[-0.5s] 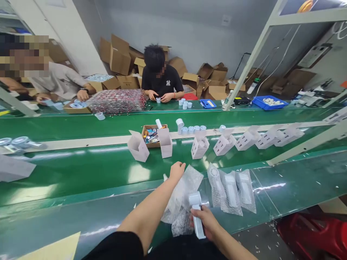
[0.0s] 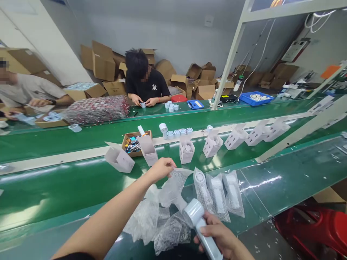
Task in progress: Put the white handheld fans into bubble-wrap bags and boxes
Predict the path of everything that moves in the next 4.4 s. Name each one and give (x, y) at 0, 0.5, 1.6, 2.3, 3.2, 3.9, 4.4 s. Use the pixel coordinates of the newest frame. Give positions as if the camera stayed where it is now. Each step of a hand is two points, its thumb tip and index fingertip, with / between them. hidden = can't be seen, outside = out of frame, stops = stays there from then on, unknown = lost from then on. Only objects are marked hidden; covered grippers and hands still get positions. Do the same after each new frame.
white handheld fan: (202, 227) outside outside outside (162, 160) (176, 139) (179, 142)
bubble-wrap bag: (175, 186) (171, 214) (173, 238) (193, 247) (161, 160) (176, 140) (179, 142)
small white box: (149, 150) (149, 150) (149, 150) (149, 150) (149, 150) (172, 147) (182, 148)
left hand: (175, 170)/(176, 169) (165, 221)/(167, 224) (169, 250)/(176, 246) (185, 251)/(183, 249) (151, 153)/(151, 157) (171, 148)/(175, 144) (183, 182)/(182, 178)
right hand: (202, 233)/(194, 218) (198, 256)/(185, 242) outside/(190, 230) (206, 247)/(217, 255) (174, 153)/(170, 139) (174, 153)/(171, 141) (187, 164)/(187, 155)

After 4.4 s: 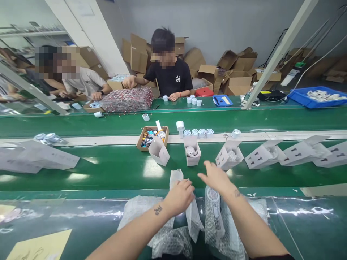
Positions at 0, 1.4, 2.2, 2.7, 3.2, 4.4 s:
white handheld fan: hidden hidden (35, 235) (43, 232) (121, 251) outside
bubble-wrap bag: hidden hidden hidden hidden (160, 219) (170, 228)
bubble-wrapped fan: (214, 217) (163, 139) hidden hidden hidden hidden
small white box: (159, 152) (167, 154) (179, 155) stops
left hand: (192, 195)/(192, 189) (163, 144)/(165, 141) (122, 199)/(124, 205) (51, 234)/(45, 231) (142, 214)/(147, 223) (165, 244)/(165, 241)

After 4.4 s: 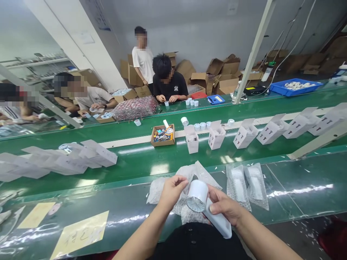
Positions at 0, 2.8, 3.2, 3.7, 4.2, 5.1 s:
white handheld fan: (207, 205) (138, 149) (165, 147) (174, 149) hidden hidden
bunch of bubble-wrap bags: (165, 191) (165, 191) (165, 191) (172, 194) (169, 200) (172, 201)
bubble-wrap bag: (191, 176) (136, 150) (165, 147) (174, 149) hidden hidden
small white box: (103, 155) (146, 154) (162, 148) (171, 147) stops
left hand: (189, 184)/(188, 185) (127, 151)/(126, 154) (170, 151)/(165, 147) (160, 206)/(159, 186) (170, 209)/(167, 192) (170, 222)/(175, 202)
right hand: (208, 210)/(195, 188) (160, 159)/(157, 148) (170, 158)/(167, 148) (182, 164)/(180, 162) (179, 194)/(176, 195) (234, 185)/(236, 175)

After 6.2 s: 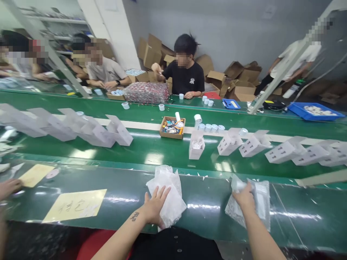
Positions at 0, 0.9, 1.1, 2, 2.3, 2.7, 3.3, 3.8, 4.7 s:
bunch of bubble-wrap bags: (167, 195) (162, 181) stops
bubble-wrapped fan: (240, 199) (86, 172) (92, 160) (171, 138) (174, 138) (177, 138) hidden hidden hidden
bubble-wrapped fan: (261, 204) (261, 204) (261, 204) (261, 204) (261, 204) (251, 189) (185, 168) (72, 184) hidden
small white box: (120, 132) (115, 132) (119, 131) (170, 142) (175, 138) (179, 139) stops
small white box: hidden (107, 138) (107, 138) (107, 138) (107, 138) (107, 138) (107, 138) (119, 139) (154, 148)
left hand: (165, 225)/(170, 188) (70, 177)/(72, 180) (76, 162)/(79, 165) (171, 143)/(172, 140) (172, 150)/(176, 143) (185, 151)/(185, 149) (188, 185)/(181, 168) (49, 189)/(49, 190) unknown
right hand: (234, 190)/(250, 184) (118, 142)/(118, 127) (127, 141)/(126, 128) (170, 150)/(171, 139) (180, 150)/(178, 135) (253, 181)/(266, 182) (187, 155)/(190, 155) (108, 148)/(111, 129) (155, 151)/(155, 140)

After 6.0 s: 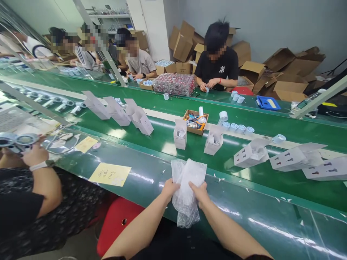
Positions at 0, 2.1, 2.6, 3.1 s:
bunch of bubble-wrap bags: (188, 189) (198, 210) (195, 215) (175, 228)
right hand: (190, 184)/(197, 178) (205, 218)/(198, 210) (202, 213)/(192, 213) (177, 231)/(179, 218)

